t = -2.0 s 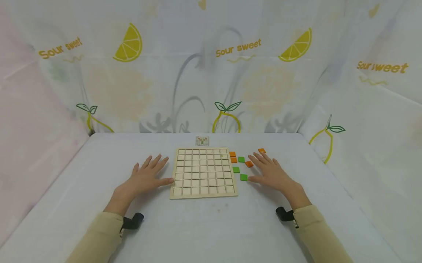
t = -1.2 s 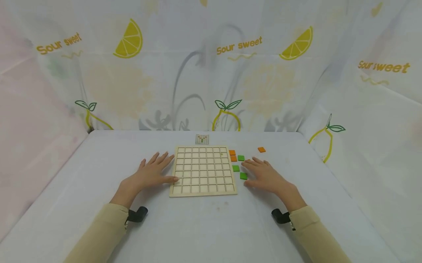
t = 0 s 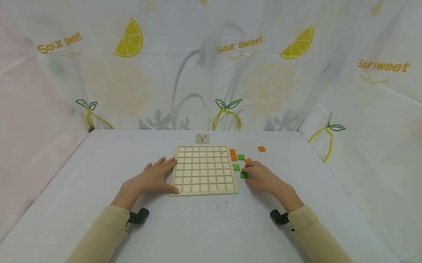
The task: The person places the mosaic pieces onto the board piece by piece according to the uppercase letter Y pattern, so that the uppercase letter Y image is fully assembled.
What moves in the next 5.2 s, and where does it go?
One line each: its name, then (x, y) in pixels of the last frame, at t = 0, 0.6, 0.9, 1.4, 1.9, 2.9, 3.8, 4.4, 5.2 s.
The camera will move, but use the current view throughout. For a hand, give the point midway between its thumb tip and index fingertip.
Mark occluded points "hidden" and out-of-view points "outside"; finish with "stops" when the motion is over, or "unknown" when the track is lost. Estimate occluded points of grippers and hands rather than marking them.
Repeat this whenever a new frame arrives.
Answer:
green square mosaic tile: (244, 175) (244, 175) (244, 174) (244, 175) (244, 174) (236, 172) (225, 171) (219, 172) (210, 175)
right hand: (241, 178) (240, 177) (240, 177) (242, 177) (241, 175) (233, 174) (222, 174) (215, 175) (207, 177)

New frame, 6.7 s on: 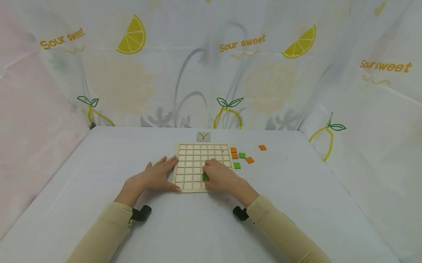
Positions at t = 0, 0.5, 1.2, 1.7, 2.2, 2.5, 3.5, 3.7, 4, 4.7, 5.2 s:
right hand: (205, 179) (204, 179) (204, 180) (205, 178) (206, 175) (207, 176) (216, 172) (219, 169) (224, 167) (229, 167) (231, 168)

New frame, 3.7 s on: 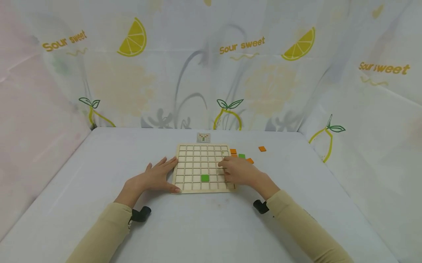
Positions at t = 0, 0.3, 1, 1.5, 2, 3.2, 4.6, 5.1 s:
green square mosaic tile: (237, 167) (237, 167) (237, 167) (237, 167) (237, 167) (237, 166) (231, 166) (226, 167)
right hand: (219, 170) (224, 169) (229, 169) (231, 169) (231, 168) (234, 169) (229, 168) (223, 169)

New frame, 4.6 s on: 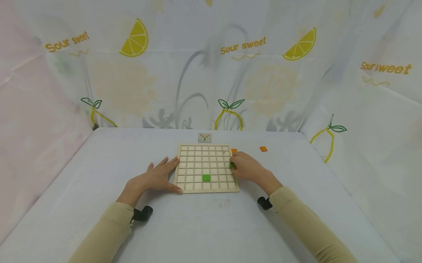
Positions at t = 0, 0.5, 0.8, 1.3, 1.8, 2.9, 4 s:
green square mosaic tile: (233, 166) (228, 166) (225, 166) (222, 167) (217, 168) (209, 169) (206, 170)
right hand: (230, 168) (225, 169) (222, 169) (218, 170) (214, 172) (207, 172) (204, 173)

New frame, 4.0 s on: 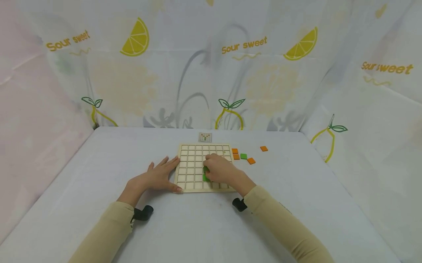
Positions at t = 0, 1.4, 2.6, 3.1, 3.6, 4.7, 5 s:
right hand: (204, 172) (204, 172) (208, 171) (214, 167) (221, 166) (237, 159) (240, 158)

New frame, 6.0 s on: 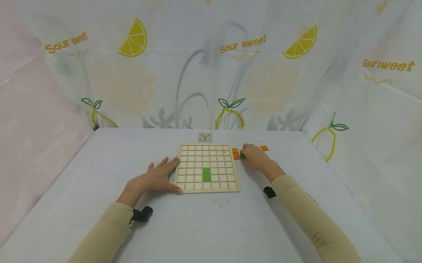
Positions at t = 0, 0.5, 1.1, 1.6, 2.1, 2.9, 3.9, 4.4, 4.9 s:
green square mosaic tile: (243, 156) (242, 155) (243, 156) (243, 156) (243, 156) (239, 156) (228, 159) (225, 160) (222, 161)
right hand: (240, 159) (240, 158) (240, 158) (241, 158) (241, 158) (236, 159) (224, 161) (222, 162) (219, 163)

